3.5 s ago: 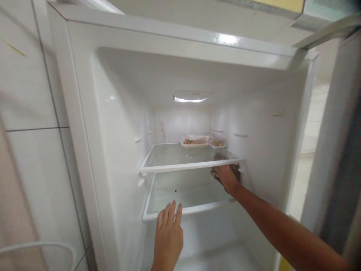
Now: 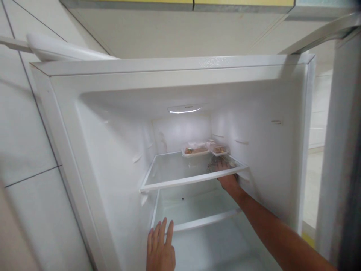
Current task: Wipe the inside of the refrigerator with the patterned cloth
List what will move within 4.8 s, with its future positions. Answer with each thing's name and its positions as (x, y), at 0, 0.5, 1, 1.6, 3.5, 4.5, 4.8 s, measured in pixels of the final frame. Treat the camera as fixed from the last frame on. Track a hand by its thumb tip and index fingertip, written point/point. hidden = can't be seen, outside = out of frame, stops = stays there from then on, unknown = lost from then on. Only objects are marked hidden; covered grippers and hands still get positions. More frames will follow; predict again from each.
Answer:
gray-brown patterned cloth: (222, 165) (224, 186) (221, 171) (210, 168) (166, 167) (225, 170) (204, 165)
left hand: (167, 243)/(173, 223) (162, 249)/(172, 223) (169, 218)/(175, 202) (158, 203)/(161, 183) (156, 210)/(160, 185) (158, 207)/(160, 183) (158, 207)/(161, 183)
right hand: (218, 172)/(214, 167) (223, 180)/(214, 180) (220, 169)/(218, 165) (218, 163)/(211, 161) (172, 162)/(168, 160) (238, 174)/(235, 166) (216, 161)/(213, 155)

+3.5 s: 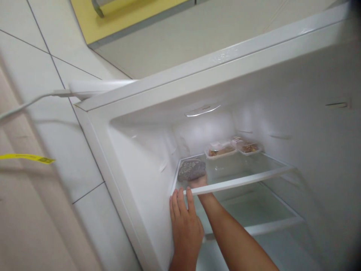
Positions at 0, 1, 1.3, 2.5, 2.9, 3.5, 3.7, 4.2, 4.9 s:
gray-brown patterned cloth: (192, 170) (261, 170) (233, 166) hidden hidden (273, 187) (290, 196) (297, 220) (178, 195)
left hand: (189, 215)/(189, 190) (191, 213)/(189, 188) (191, 212)/(190, 188) (191, 213)/(190, 189) (190, 213)/(189, 189) (189, 211)/(189, 189) (188, 211)/(188, 189) (197, 207)/(192, 190) (194, 195)/(180, 185)
right hand: (198, 165)/(193, 163) (281, 175)/(275, 166) (247, 161)/(242, 155) unknown

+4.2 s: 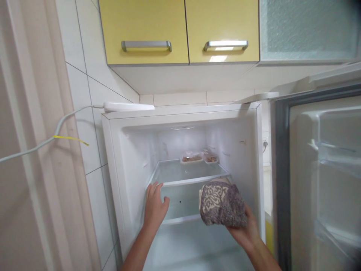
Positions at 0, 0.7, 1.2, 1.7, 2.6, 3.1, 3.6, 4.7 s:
gray-brown patterned cloth: (222, 203) (155, 182) (188, 173) (207, 172) (166, 170) hidden hidden (209, 171)
left hand: (166, 196)/(164, 184) (165, 182)/(157, 177) (196, 185)/(198, 173) (217, 183)/(215, 170) (174, 174)/(174, 166) unknown
right hand: (236, 200)/(233, 200) (209, 198)/(205, 191) (220, 183)/(219, 170) (224, 184)/(226, 167) (219, 186)/(212, 175) (219, 184)/(213, 175) (219, 186)/(213, 175) (226, 189)/(228, 172)

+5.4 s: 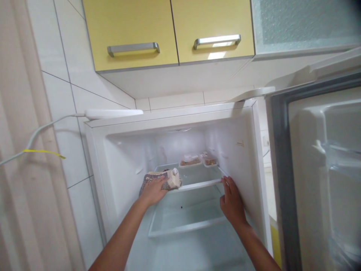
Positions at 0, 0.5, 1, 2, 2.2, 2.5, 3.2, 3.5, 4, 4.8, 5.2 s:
gray-brown patterned cloth: (161, 181) (163, 172) (165, 166) (186, 180) (203, 178) (200, 180) (163, 181) (187, 179) (206, 176) (210, 171) (206, 181)
right hand: (227, 196)/(222, 179) (226, 196)/(222, 179) (225, 196)/(221, 180) (225, 199)/(224, 178) (226, 198)/(226, 178) (228, 197)/(226, 178) (226, 197)/(223, 179) (223, 192)/(224, 177) (206, 179)/(201, 169) (218, 179)/(217, 171) (214, 170)/(208, 170)

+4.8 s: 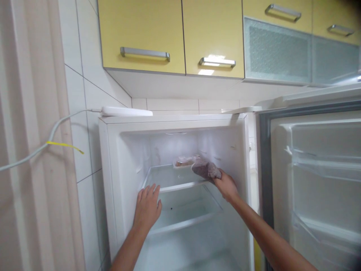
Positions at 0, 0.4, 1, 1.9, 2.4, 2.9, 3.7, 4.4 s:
gray-brown patterned cloth: (206, 170) (203, 179) (210, 155) (207, 149) (201, 145) (209, 153) (216, 152) (202, 145)
right hand: (213, 177)/(212, 171) (210, 169)/(205, 169) (210, 151)/(209, 150) (205, 157)/(204, 157) (197, 154)/(196, 155) (205, 161)/(206, 161) (213, 163)/(211, 160) (199, 153)/(199, 153)

